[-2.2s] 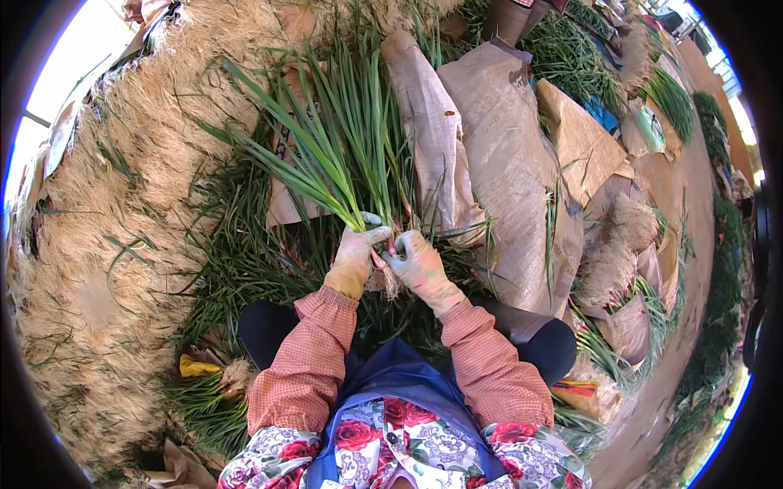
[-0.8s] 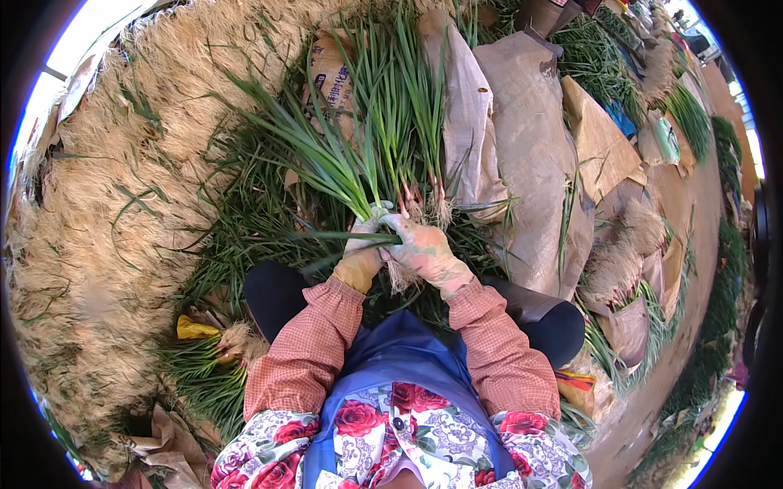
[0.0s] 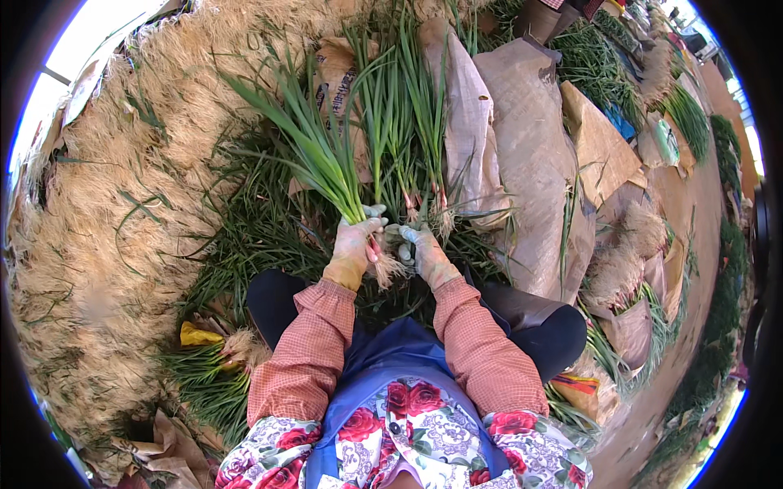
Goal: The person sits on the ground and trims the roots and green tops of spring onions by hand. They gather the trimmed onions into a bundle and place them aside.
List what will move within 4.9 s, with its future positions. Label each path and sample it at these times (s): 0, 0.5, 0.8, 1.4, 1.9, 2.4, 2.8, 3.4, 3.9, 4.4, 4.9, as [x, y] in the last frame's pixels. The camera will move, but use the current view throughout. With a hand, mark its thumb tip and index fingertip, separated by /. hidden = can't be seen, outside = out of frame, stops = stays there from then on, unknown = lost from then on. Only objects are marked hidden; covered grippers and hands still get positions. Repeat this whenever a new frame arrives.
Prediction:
bundle of trimmed spring onions: [338, 186] [351, 173] [353, 180] [338, 197] [355, 177] [347, 182] [345, 194] [356, 172] [362, 175] [363, 189] [359, 206]
left hand: [379, 220]/[372, 213] [383, 212]/[384, 206] [383, 208]/[384, 200] [369, 221]/[368, 216] [388, 208]/[389, 200] [378, 205]/[383, 201] [375, 225]/[378, 217] [386, 198]/[394, 189] [398, 206]/[398, 202] [392, 217]/[398, 219] [388, 237]/[395, 234]
right hand: [402, 227]/[389, 227] [391, 229]/[385, 225] [394, 236]/[387, 228] [425, 179]/[411, 186] [409, 207]/[419, 194] [423, 215]/[425, 222] [441, 196]/[432, 192] [451, 187]/[452, 177] [445, 220]/[441, 218] [457, 188]/[438, 186] [401, 216]/[403, 224]

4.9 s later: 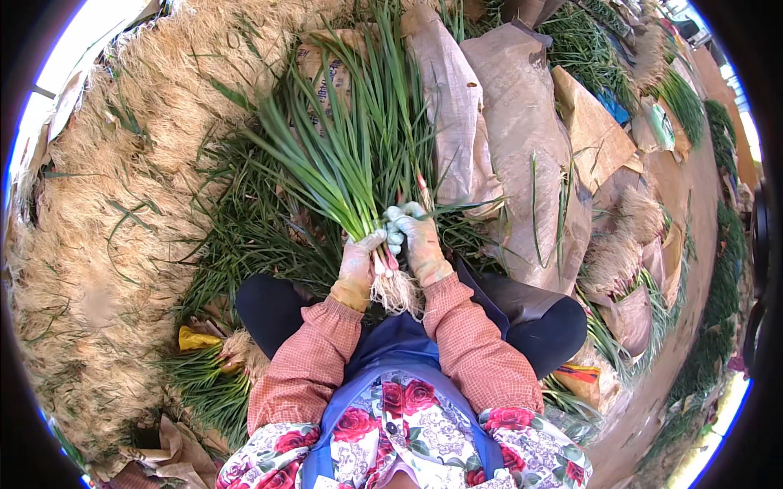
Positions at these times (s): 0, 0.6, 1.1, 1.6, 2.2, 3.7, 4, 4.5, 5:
bundle of trimmed spring onions: [350, 202] [358, 169] [361, 168] [348, 194] [355, 194] [344, 192] [325, 201] [331, 222] [322, 223]
left hand: [381, 232]/[389, 229] [395, 207]/[397, 190] [395, 207]/[395, 201] [384, 229]/[386, 219] [388, 225]/[391, 220] [375, 221]/[374, 210] [358, 227]/[366, 220] [357, 250]/[370, 247] [342, 247]/[353, 237]
right hand: [393, 209]/[395, 218] [423, 188]/[432, 185] [444, 222]/[436, 213] [413, 189]/[395, 189] [409, 173]/[394, 172] [398, 191]/[388, 189] [440, 166]/[417, 162] [377, 204]/[370, 200] [363, 272]/[365, 260]

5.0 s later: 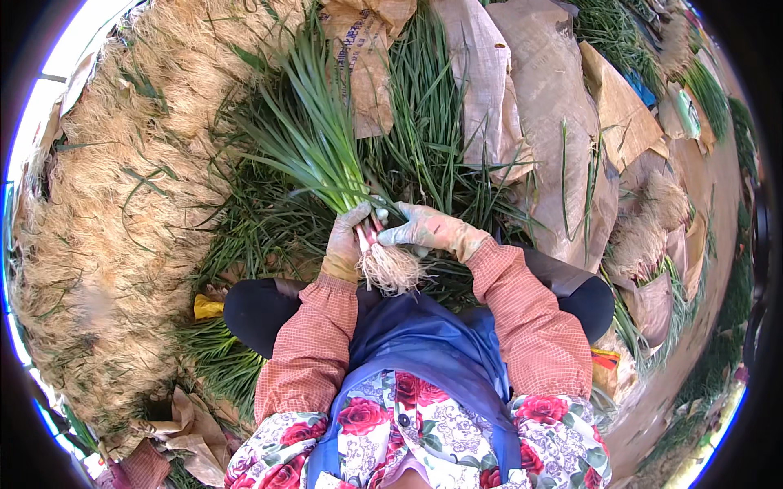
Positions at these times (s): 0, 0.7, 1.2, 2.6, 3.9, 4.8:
bundle of trimmed spring onions: [341, 181] [315, 181] [339, 187] [240, 228] [330, 111] [315, 168]
clump of loose green leaves: [426, 104] [426, 104] [426, 104] [426, 104] [440, 19] hidden
left hand: [362, 207]/[373, 196] [346, 221]/[352, 195] [366, 223]/[377, 214] [306, 261]/[293, 225] [385, 133]/[376, 118] [355, 198]/[354, 174]
right hand: [383, 231]/[385, 220] [430, 150]/[425, 149] [387, 189]/[388, 195] [368, 285]/[364, 277] [439, 82]/[462, 41] [446, 128]/[449, 126]

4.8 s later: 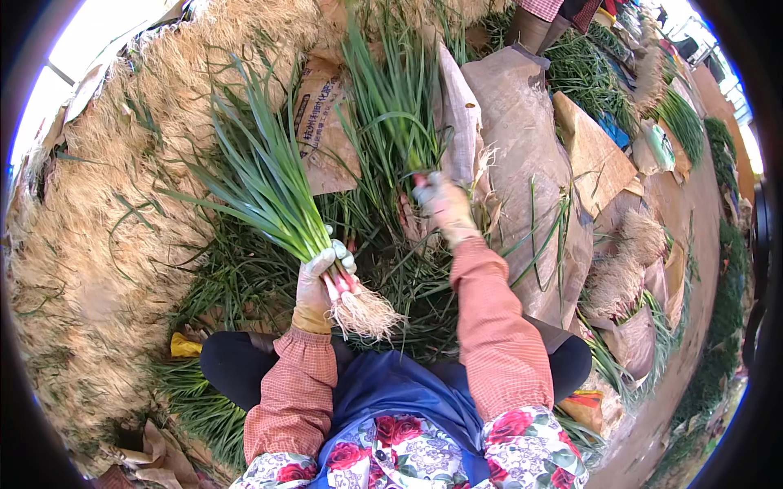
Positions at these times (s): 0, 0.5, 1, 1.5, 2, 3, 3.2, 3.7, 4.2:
bundle of trimmed spring onions: [294, 222] [333, 233] [343, 235] [328, 250] [319, 259] [293, 225] [312, 233] [327, 233] [330, 244]
bunch of untrimmed spring onions: [406, 134] [407, 163] stops
left hand: [330, 253]/[330, 230] [373, 260]/[378, 257] [382, 261]/[378, 251] [354, 278]/[363, 262] [342, 281]/[354, 274] [320, 264]/[326, 227] [331, 262]/[343, 251] [352, 256]/[363, 247] [349, 274]/[360, 268]
right hand: [419, 187]/[422, 184] [395, 277]/[396, 250] [411, 224]/[402, 224] [380, 234]/[370, 240] [418, 205]/[397, 198] [401, 204]/[409, 197] [402, 209]/[409, 206] [398, 235]/[397, 234] [369, 262]/[365, 255]

